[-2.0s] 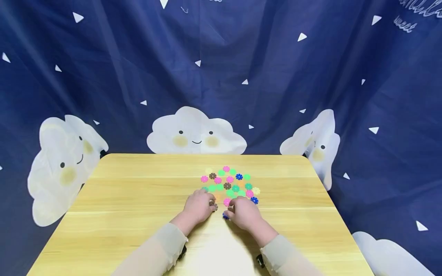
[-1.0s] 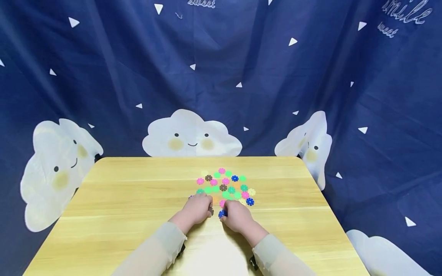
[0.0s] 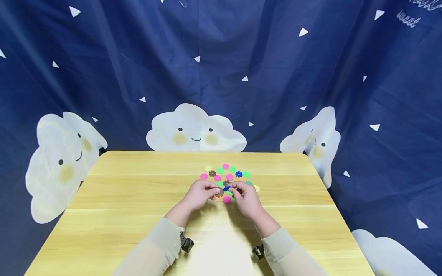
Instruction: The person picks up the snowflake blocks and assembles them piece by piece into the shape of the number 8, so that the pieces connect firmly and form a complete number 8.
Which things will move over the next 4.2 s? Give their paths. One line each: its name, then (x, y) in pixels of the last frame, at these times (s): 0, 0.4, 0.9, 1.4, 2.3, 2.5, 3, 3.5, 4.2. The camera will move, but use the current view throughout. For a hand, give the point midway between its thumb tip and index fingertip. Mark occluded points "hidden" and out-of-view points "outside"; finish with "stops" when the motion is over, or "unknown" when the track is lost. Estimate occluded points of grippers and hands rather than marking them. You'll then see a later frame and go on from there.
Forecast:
brown snowflake block: (219, 194) (219, 193) (211, 185) (211, 186) (213, 188) (215, 189) (211, 190) (211, 188) (212, 193)
blue snowflake block: (227, 188) (224, 189) (217, 182) (217, 183) (219, 185) (221, 186) (214, 184) (213, 184) (214, 187)
pink snowflake block: (227, 199) (227, 199) (226, 199) (228, 196) (227, 183) (227, 182) (218, 178) stops
green snowflake block: hidden hidden hidden hidden hidden hidden (234, 196) (235, 196) (227, 178)
left hand: (219, 192) (219, 191) (210, 184) (211, 184) (214, 186) (216, 186) (215, 179) (213, 178) (215, 181)
right hand: (227, 190) (225, 189) (224, 201) (226, 197) (226, 184) (228, 184) (232, 189) (233, 199) (227, 178)

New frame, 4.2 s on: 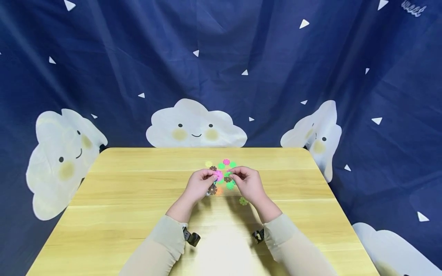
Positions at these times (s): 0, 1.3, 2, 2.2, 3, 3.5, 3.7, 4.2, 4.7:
brown snowflake block: (213, 189) (213, 188) (211, 179) (212, 179) (213, 180) (213, 179) (214, 180) (213, 184) (223, 190)
pink snowflake block: (219, 176) (220, 175) (213, 166) (214, 166) (217, 171) (217, 170) (218, 171) (218, 175) (217, 179)
yellow snowflake block: (244, 201) (244, 201) (244, 201) (243, 197) (234, 166) (234, 165) (233, 165) (231, 165) (222, 166)
left hand: (216, 177) (217, 175) (210, 165) (213, 165) (218, 169) stops
right hand: (228, 174) (226, 173) (238, 196) (240, 202) (234, 167) (234, 165) (233, 166) (232, 167) (242, 183)

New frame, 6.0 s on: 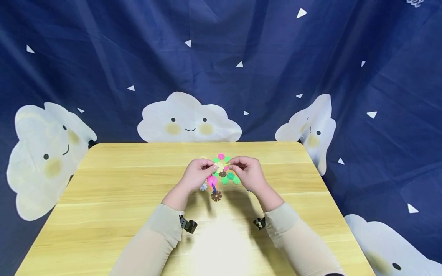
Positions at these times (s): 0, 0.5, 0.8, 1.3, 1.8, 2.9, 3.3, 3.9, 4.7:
brown snowflake block: (216, 195) (212, 199) (212, 195) (217, 185) (212, 186) (210, 191) (226, 194) (232, 191) (233, 200)
blue snowflake block: (214, 189) (211, 192) (210, 189) (214, 182) (209, 184) (209, 185) (222, 191) (226, 190) (226, 197)
pink snowflake block: (212, 181) (210, 184) (209, 182) (212, 177) hidden (209, 179) (216, 187) (218, 186) (219, 193)
yellow snowflake block: (219, 167) (218, 169) (215, 169) hidden hidden hidden hidden (212, 175) (214, 179)
yellow snowflake block: (227, 165) (225, 166) (223, 165) (220, 164) (221, 167) (221, 165) (218, 166) (215, 168) (218, 173)
blue snowflake block: (249, 189) (249, 189) (249, 189) (248, 186) (233, 165) (230, 163) (226, 167) (217, 161) (220, 165)
pink snowflake block: hidden hidden (244, 181) (244, 181) (244, 181) (244, 181) (244, 181) (243, 181) (231, 164)
right hand: (227, 165) (225, 168) (244, 180) (246, 189) (233, 165) (231, 164) (233, 166) (243, 184) (232, 164)

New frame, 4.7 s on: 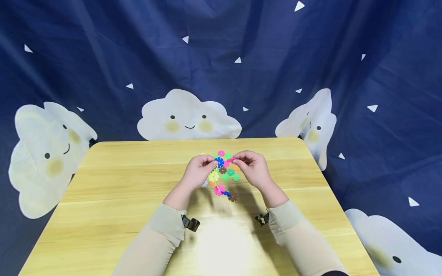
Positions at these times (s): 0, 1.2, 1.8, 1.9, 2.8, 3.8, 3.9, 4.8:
brown snowflake block: (233, 196) (234, 194) (225, 191) (227, 188) (228, 192) (246, 185) (245, 185) (239, 201)
blue snowflake block: (227, 193) (228, 192) (220, 189) (221, 186) (223, 190) (238, 186) (237, 186) (232, 201)
pink snowflake block: (219, 189) (221, 190) (213, 185) (215, 183) (216, 186) (231, 187) (231, 187) (223, 200)
green snowflake block: (216, 183) (219, 184) hidden hidden hidden (225, 185) (225, 185) (218, 194)
yellow snowflake block: (213, 176) (216, 178) (213, 177) (215, 176) (215, 178) (218, 182) (218, 182) (213, 188)
yellow snowflake block: (217, 169) (219, 172) hidden hidden hidden hidden hidden (213, 181)
blue snowflake block: (219, 162) (221, 165) (219, 163) (219, 163) (221, 166) (214, 170) (213, 170) (213, 174)
pink snowflake block: (231, 160) (226, 162) (226, 163) (225, 163) (227, 163) (217, 164) (217, 164) (216, 168)
yellow snowflake block: hidden (248, 175) (241, 163) (241, 158) (234, 161) (218, 158) (217, 158) (222, 161)
green snowflake block: (235, 177) (235, 177) (235, 177) (235, 177) (235, 177) (235, 177) (236, 175) (230, 159)
right hand: (232, 160) (248, 173) (242, 163) (242, 159) (235, 160) (234, 178) (235, 179) (230, 160)

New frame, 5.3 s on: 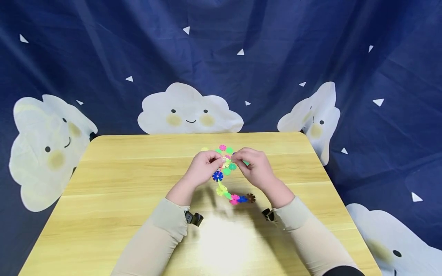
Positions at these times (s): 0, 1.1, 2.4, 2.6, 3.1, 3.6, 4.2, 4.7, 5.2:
brown snowflake block: (251, 198) (249, 179) (248, 190) (255, 181) (257, 169) (256, 170) (258, 184) (252, 191) (259, 178)
blue snowflake block: (242, 199) (240, 181) (240, 191) (248, 185) (253, 174) (251, 176) (252, 187) (246, 196) (254, 185)
pink snowflake block: (234, 199) (234, 181) (234, 191) (241, 187) (247, 180) (245, 180) (246, 190) (240, 200) (248, 189)
green snowflake block: (227, 195) (228, 180) (227, 190) (235, 188) (240, 181) (238, 182) (238, 191) (232, 201) (241, 192)
yellow snowflake block: (222, 190) (222, 176) (221, 186) (228, 187) (233, 181) (231, 182) (231, 190) (225, 199) (233, 193)
yellow snowflake block: (220, 183) hidden hidden (222, 184) (226, 180) (224, 181) (225, 187) (219, 195) (226, 190)
blue snowflake block: (218, 176) (216, 168) (217, 179) (216, 180) (219, 177) (217, 177) (219, 182) (214, 190) (220, 188)
pink snowflake block: (220, 169) hidden hidden (216, 174) (215, 172) (214, 172) (217, 177) (217, 180) (216, 182)
yellow snowflake block: (226, 162) (220, 157) (218, 165) (217, 167) (211, 166) (210, 166) (215, 170) (213, 176) (212, 175)
teal snowflake block: hidden (245, 167) (231, 162) (223, 154) (215, 150) (215, 151) (220, 156) (221, 161) (216, 164)
orange snowflake block: (237, 162) (237, 162) (237, 162) (237, 162) (237, 162) (246, 168) (230, 155) (226, 158) (222, 158)
left hand: (222, 163) (217, 157) (228, 160) (218, 157) (210, 154) (210, 154) (216, 159) stops
right hand: (231, 160) (245, 166) (232, 160) (239, 156) (236, 166) (242, 167) (230, 154) (228, 160) unknown

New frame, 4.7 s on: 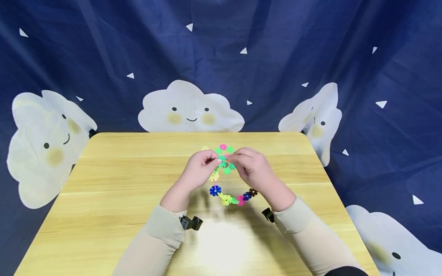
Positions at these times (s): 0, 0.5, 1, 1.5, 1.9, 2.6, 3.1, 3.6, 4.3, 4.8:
brown snowflake block: (253, 192) (261, 179) (261, 171) (258, 177) (258, 177) (260, 182) (256, 184) (256, 157) (256, 150) (254, 161)
blue snowflake block: (247, 196) (255, 185) (257, 177) (252, 182) (252, 181) (254, 186) (249, 187) (255, 165) (255, 157) (251, 168)
pink snowflake block: (241, 200) (250, 190) (251, 182) (246, 185) (246, 184) (248, 189) (243, 189) (253, 171) (255, 163) (249, 174)
green snowflake block: (233, 201) (242, 192) (244, 184) (239, 187) (240, 186) (241, 190) (236, 190) (247, 177) (250, 170) (242, 179)
yellow snowflake block: (226, 199) (235, 193) (237, 186) (232, 187) (233, 185) (234, 189) (230, 189) (240, 181) (244, 175) (236, 182)
yellow snowflake block: (220, 195) (228, 191) (230, 185) (225, 186) (227, 184) (228, 187) (224, 187) (234, 183) (238, 177) (229, 183)
blue snowflake block: (215, 190) (221, 187) (222, 182) (218, 183) (221, 181) (221, 184) (217, 183) (227, 184) (231, 179) (222, 183)
teal snowflake block: (222, 161) (217, 164) (216, 163) (217, 165) (221, 164) hidden hidden (211, 166) (211, 165) (208, 167)
orange snowflake block: (228, 158) (224, 157) (220, 156) (223, 158) (229, 158) (229, 160) (230, 161) (212, 158) (212, 157) (209, 160)
teal snowflake block: (232, 166) (232, 166) (232, 166) (243, 162) (241, 153) (239, 156) (236, 157) (216, 151) stops
green snowflake block: (227, 171) (227, 171) (227, 171) (227, 171) (227, 171) (227, 171) (227, 171) (227, 171) (233, 168) (237, 165)
left hand: (218, 162) (216, 160) (214, 158) (216, 159) (221, 159) (222, 160) (225, 160) (213, 153) (211, 153) (210, 155)

